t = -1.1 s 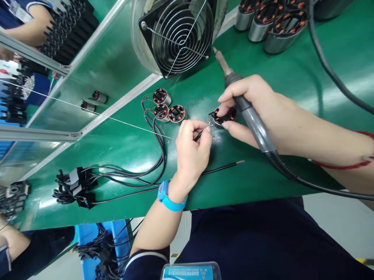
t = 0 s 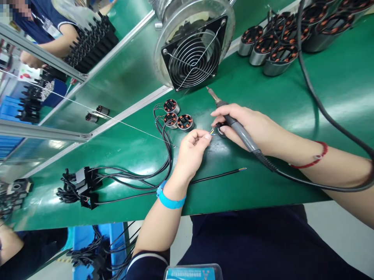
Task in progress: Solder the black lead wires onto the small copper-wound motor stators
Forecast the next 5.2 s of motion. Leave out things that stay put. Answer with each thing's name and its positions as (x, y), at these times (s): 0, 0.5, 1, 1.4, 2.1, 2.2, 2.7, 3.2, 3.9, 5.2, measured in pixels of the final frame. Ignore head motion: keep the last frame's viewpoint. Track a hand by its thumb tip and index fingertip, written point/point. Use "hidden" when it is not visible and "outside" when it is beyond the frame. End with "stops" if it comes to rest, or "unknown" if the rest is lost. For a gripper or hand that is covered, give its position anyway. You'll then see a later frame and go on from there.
soldering iron: (237, 128) (245, 127) (239, 133) (245, 128) (241, 135) (241, 134) (243, 126) (243, 130) (228, 138) (230, 142)
copper-wound motor stator: (223, 128) (227, 147) (228, 149) (228, 149) (223, 142) (223, 142) (226, 144) (226, 144) (221, 145) (222, 149)
left hand: (213, 133)/(209, 138) (215, 135)/(206, 141) (221, 134)/(209, 142) (218, 134)/(209, 140) (204, 134)/(202, 139) (204, 134)/(201, 139) (207, 134)/(203, 140) (212, 135)/(204, 142) (209, 133)/(203, 141) (205, 137)/(202, 142)
right hand: (222, 129)/(209, 120) (216, 132)/(213, 114) (218, 135)/(205, 124) (222, 136)/(215, 116) (224, 136)/(212, 124) (221, 135)/(211, 122) (215, 138)/(210, 119) (213, 136)/(207, 121) (213, 138)/(201, 126) (214, 137)/(204, 128)

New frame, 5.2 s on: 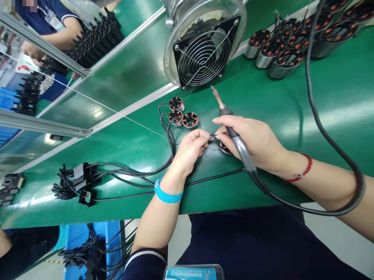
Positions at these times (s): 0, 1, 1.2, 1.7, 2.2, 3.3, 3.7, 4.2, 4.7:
soldering iron: (237, 140) (228, 146) (230, 143) (241, 143) (244, 142) (291, 140) (312, 66) (262, 142) (253, 142)
copper-wound motor stator: (227, 147) hidden hidden (234, 141) (194, 132) stops
copper-wound motor stator: (286, 64) (286, 64) (286, 64) (286, 64) (286, 64) (286, 64) (283, 63) (237, 132) (235, 139)
thin silver solder wire: (117, 113) (110, 111) (110, 110) (115, 112) (99, 138) (111, 104) (97, 99) (108, 110) (108, 110)
left hand: (209, 135)/(207, 140) (212, 137)/(207, 142) (212, 137)/(206, 141) (213, 138)/(210, 141) (170, 118)/(176, 121) (218, 144)/(218, 150) (220, 151)/(222, 154) (223, 132)/(214, 144) (214, 142)/(217, 147)
right hand: (220, 134)/(211, 125) (216, 140)/(209, 131) (216, 139)/(208, 127) (219, 141)/(218, 125) (226, 138)/(220, 124) (264, 129)/(248, 122) (289, 72)/(285, 62) (244, 138)/(233, 135) (234, 143)/(229, 128)

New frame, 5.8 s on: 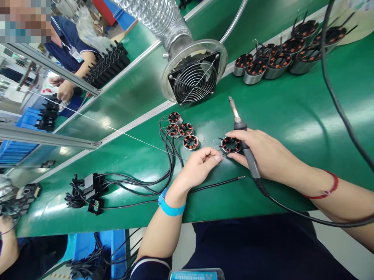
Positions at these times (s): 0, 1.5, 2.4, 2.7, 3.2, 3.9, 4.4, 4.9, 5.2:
soldering iron: (245, 148) (264, 151) (257, 153) (257, 146) (283, 156) (274, 163) (271, 160) (255, 146) (237, 149)
black lead cable: (153, 201) (146, 199) (150, 201) (151, 202) stops
thin silver solder wire: (120, 132) (117, 127) (123, 121) (124, 125) (129, 133) (134, 135) (134, 134) (132, 133) (130, 132)
left hand: (226, 157)/(220, 161) (227, 169)/(218, 168) (225, 156)/(216, 161) (213, 149)/(212, 152) (214, 153)/(213, 160) (211, 153)/(211, 158) stops
right hand: (228, 151)/(223, 137) (229, 158)/(232, 136) (227, 155)/(223, 131) (235, 144)/(228, 127) (253, 153)/(252, 147) (248, 158)/(246, 160) (241, 157)/(237, 150) (224, 144)/(211, 125) (220, 145)/(202, 134)

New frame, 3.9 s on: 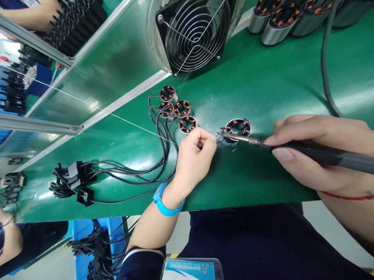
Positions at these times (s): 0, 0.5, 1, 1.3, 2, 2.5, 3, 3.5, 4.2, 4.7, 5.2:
soldering iron: (310, 151) (305, 148) (277, 128) (246, 132) (242, 133) (252, 135) (255, 130) (246, 132) (304, 168) (299, 167) (299, 155)
thin silver solder wire: (114, 115) (114, 114) (111, 112) (109, 111) (103, 109) (102, 112) (100, 96) (102, 113) (111, 118) stops
left hand: (213, 137)/(212, 144) (213, 137)/(213, 143) (212, 135)/(212, 142) (212, 136)/(213, 141) (210, 134)/(207, 140) (210, 132)/(206, 137) (216, 136)/(211, 143) (214, 136)/(209, 139) stops
right hand: (266, 144)/(265, 148) (255, 143)/(253, 134) (232, 126)/(216, 99) (224, 128)/(203, 114) (223, 130)/(206, 114) (222, 133)/(210, 115) (221, 132)/(214, 104) (224, 129)/(209, 111) (261, 159)/(259, 153) (261, 158)/(259, 158) (255, 148)/(246, 135)

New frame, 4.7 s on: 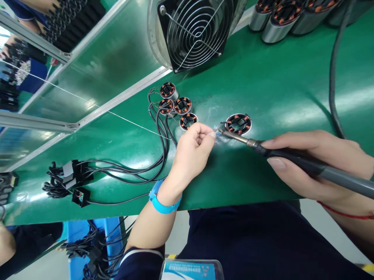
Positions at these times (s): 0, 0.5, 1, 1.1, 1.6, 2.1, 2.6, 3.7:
soldering iron: (304, 162) (304, 150) (253, 130) (245, 130) (248, 129) (255, 129) (263, 131) (314, 158)
black lead cable: (142, 196) (141, 197) (141, 196) (141, 195) (140, 194) (140, 195) (142, 196) (148, 191)
thin silver solder wire: (114, 114) (112, 115) (108, 111) (108, 111) (102, 107) (103, 92) (102, 94) (119, 101)
right hand: (265, 154)/(262, 153) (258, 144)/(250, 131) (228, 129)/(215, 105) (227, 128)/(212, 110) (225, 128)/(213, 109) (228, 129)/(217, 104) (234, 129)/(221, 106) (264, 151)/(269, 129)

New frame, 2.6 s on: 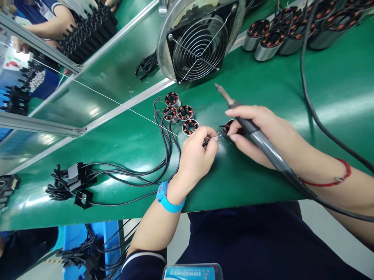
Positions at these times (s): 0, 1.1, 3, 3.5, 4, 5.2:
soldering iron: (257, 136) (300, 159) hidden hidden (293, 153) (248, 134)
black lead cable: (147, 195) (154, 190) (154, 191) (155, 190) (154, 191) (152, 192)
thin silver solder wire: (117, 102) (131, 108) (134, 116) (135, 118) (134, 117) (123, 113)
right hand: (232, 135)/(220, 114) (259, 154)/(262, 134) unknown

